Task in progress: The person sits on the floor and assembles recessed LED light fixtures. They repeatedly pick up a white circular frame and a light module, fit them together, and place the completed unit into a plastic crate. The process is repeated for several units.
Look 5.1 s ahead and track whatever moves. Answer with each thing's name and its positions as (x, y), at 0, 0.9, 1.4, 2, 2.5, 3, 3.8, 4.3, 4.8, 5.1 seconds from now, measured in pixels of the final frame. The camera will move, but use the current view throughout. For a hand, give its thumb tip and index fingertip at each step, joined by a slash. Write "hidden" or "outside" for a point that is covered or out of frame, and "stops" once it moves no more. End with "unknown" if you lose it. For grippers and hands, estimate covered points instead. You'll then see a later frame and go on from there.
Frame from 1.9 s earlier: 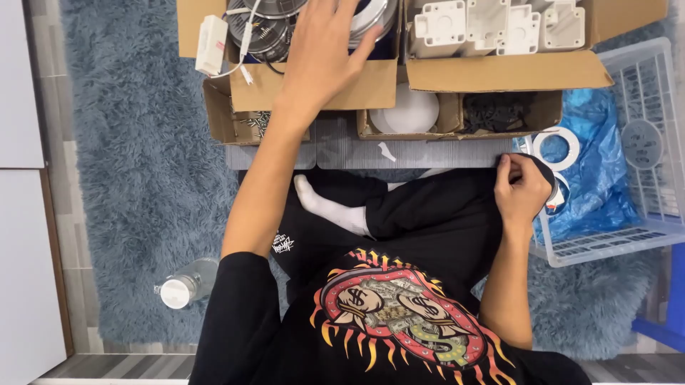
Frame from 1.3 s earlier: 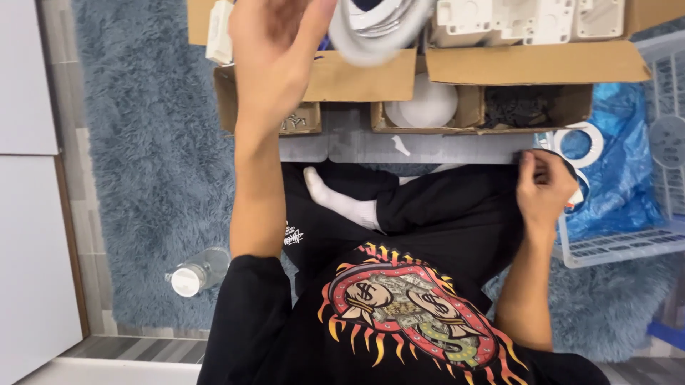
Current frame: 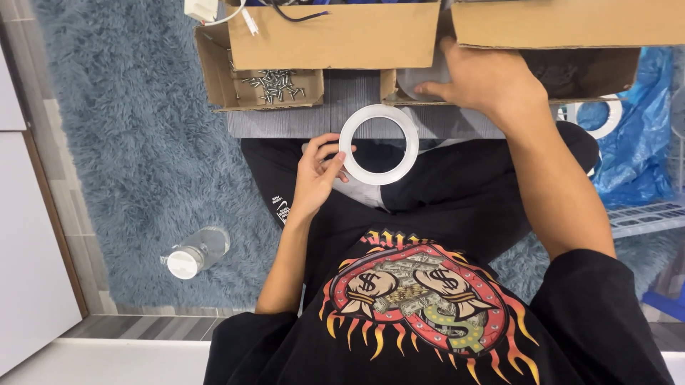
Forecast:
white circular light frame: (378, 144) (356, 136) (354, 135) (354, 135) (351, 135) (351, 137) (388, 108) (401, 60) (406, 63) (407, 62)
frosted diffuser disc: (423, 81) (441, 63) (457, 115) (356, 140) (351, 137) (352, 136) (388, 108) (401, 61) (406, 63) (407, 62)
left hand: (343, 155)/(340, 138) (325, 159)/(314, 141) (331, 163)/(315, 141) (325, 162)/(314, 140) (325, 162)/(314, 140) (322, 161)/(313, 140) (336, 137)/(324, 102) (365, 105)/(343, 58) (351, 82)/(335, 36) (236, 41)/(219, 27)
right hand: (420, 93)/(458, 60) (446, 73)/(458, 58) (500, 114)/(498, 112) (380, 133)/(383, 123) (371, 135)/(379, 122) (384, 143)/(387, 130) (416, 147)/(442, 98) (411, 110)/(448, 56) (412, 114)/(449, 70) (415, 110)/(450, 76)

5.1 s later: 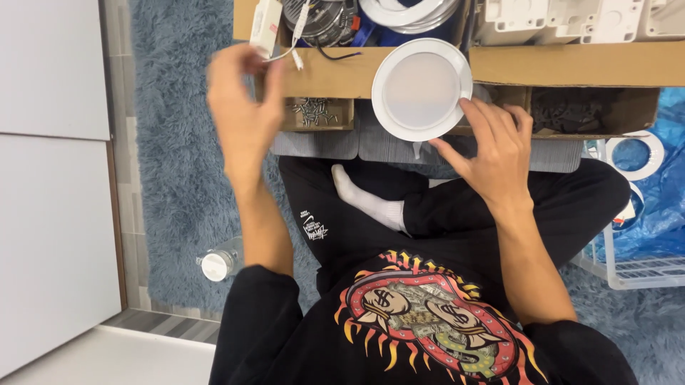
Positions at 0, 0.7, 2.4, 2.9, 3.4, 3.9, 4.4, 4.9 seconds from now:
white circular light frame: (422, 90) (407, 85) stops
frosted diffuser disc: (422, 90) (406, 84) (403, 89) (403, 89) (403, 89) (403, 89) (403, 89) hidden
gray LED module with white driver: hidden hidden hidden hidden (178, 239) (389, 264) (405, 150) (406, 98)
small cardboard box of screws: (305, 111) (342, 116) stops
left hand: (279, 69)/(267, 58) (307, 107)/(300, 88) outside (169, 57)/(93, 85) (125, 235)/(199, 170) (406, 286)/(335, 216) (386, 165)/(366, 116) (391, 112)/(387, 68)
right hand: (431, 134)/(463, 105) (419, 132)/(446, 100) (429, 152)/(458, 122) (412, 152)/(434, 120) (417, 203)/(433, 170) (434, 288)/(455, 270) (441, 169)/(449, 139) (445, 112)/(444, 81)

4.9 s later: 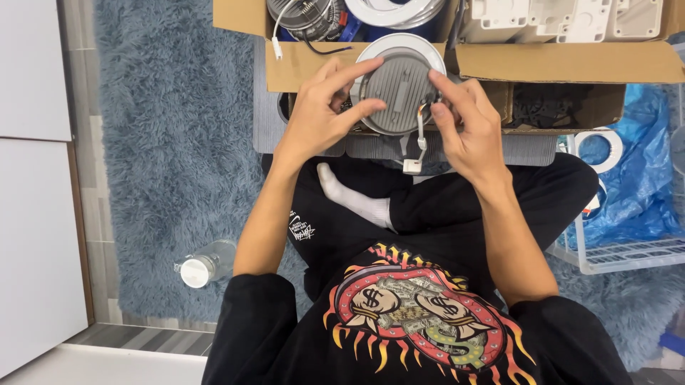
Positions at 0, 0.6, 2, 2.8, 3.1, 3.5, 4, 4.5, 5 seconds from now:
white circular light frame: (399, 82) (399, 82) (401, 83) (427, 127) (464, 175) (471, 194) (473, 189) (483, 175) (500, 189)
gray LED module with white driver: (398, 92) (397, 84) (400, 84) (406, 133) (429, 177) (444, 196) (444, 192) (448, 175) (451, 185)
left hand: (383, 106)/(380, 61) (383, 91)/(382, 51) (398, 129)/(404, 73) (412, 172)/(434, 108) (440, 218)/(451, 141) (460, 238)/(460, 155) (451, 237)/(451, 159) (463, 211)/(452, 144) (469, 234)/(438, 149)
right hand: (436, 106)/(434, 75) (428, 102)/(432, 67) (423, 98)/(427, 66) (464, 173)/(474, 119) (434, 236)/(483, 140) (467, 159)/(446, 127) (469, 210)/(458, 132) (468, 226)/(464, 127) (485, 199)/(435, 180)

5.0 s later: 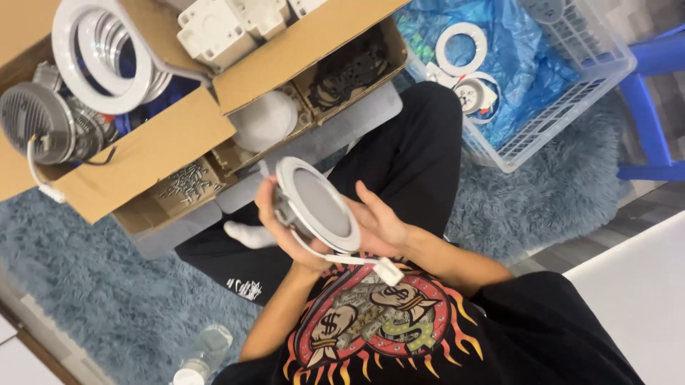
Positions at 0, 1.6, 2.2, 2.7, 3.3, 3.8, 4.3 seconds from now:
white circular light frame: (319, 204) outside outside outside (437, 2) stops
frosted diffuser disc: (321, 203) outside outside outside (438, 1) stops
white circular light frame: (102, 51) (102, 51) (102, 51) (102, 51) (102, 51) (117, 55) hidden
left hand: (332, 251)/(267, 185) (385, 212)/(373, 187) (384, 209)/(372, 187) (388, 213)/(375, 189) (254, 175)/(242, 160) (151, 71)/(124, 66) (31, 74)/(46, 99)
right hand: (361, 183)/(314, 190) outside outside outside (427, 74)/(428, 68) stops

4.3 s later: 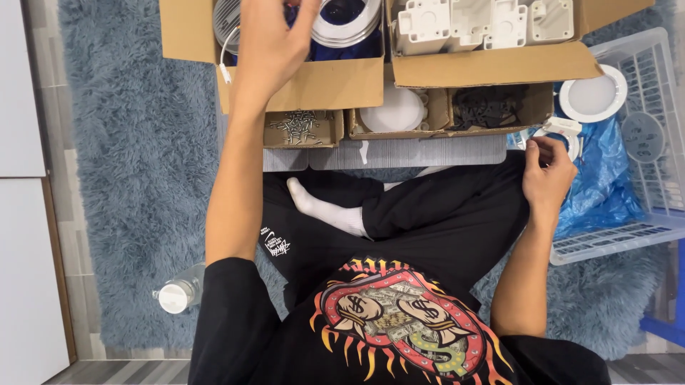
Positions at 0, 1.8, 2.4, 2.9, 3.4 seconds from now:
frosted diffuser disc: hidden hidden (415, 84) (439, 131) (373, 152)
left hand: outside/(303, 8) (340, 153)/(329, 124) (337, 148)/(332, 130) (351, 163)/(339, 142) (385, 179)/(378, 144)
right hand: (533, 144)/(533, 140) (377, 136)/(402, 108) (444, 87)/(435, 87) (480, 135)/(480, 127) (409, 160)/(403, 149)

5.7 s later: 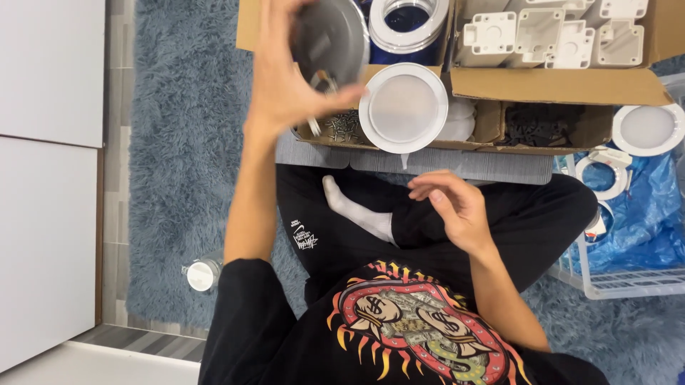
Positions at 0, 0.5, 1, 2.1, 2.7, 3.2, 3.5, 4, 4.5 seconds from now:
white circular light frame: (404, 108) (404, 108) (404, 108) (404, 108) (404, 108) (404, 108) (404, 107) (405, 110) (426, 171)
gray LED module with white connector: (327, 43) (404, 172) (404, 169) (403, 106) (402, 107) (403, 105) (405, 106) (404, 111) (407, 165)
left hand: (367, 86)/outside (431, 211)/(392, 134) (388, 176)/(380, 140) (387, 117)/(385, 83) (386, 119)/(382, 86) (391, 116)/(381, 86) (406, 139)/(417, 96) (414, 142)/(423, 95) (420, 214)/(416, 146)
right hand: (432, 191)/(417, 181) (421, 207)/(434, 168) (444, 175)/(445, 150) (432, 116)/(438, 89) (428, 120)/(434, 94) (428, 120)/(435, 94) (429, 116)/(434, 92) (444, 117)/(444, 91) (458, 203)/(459, 136)

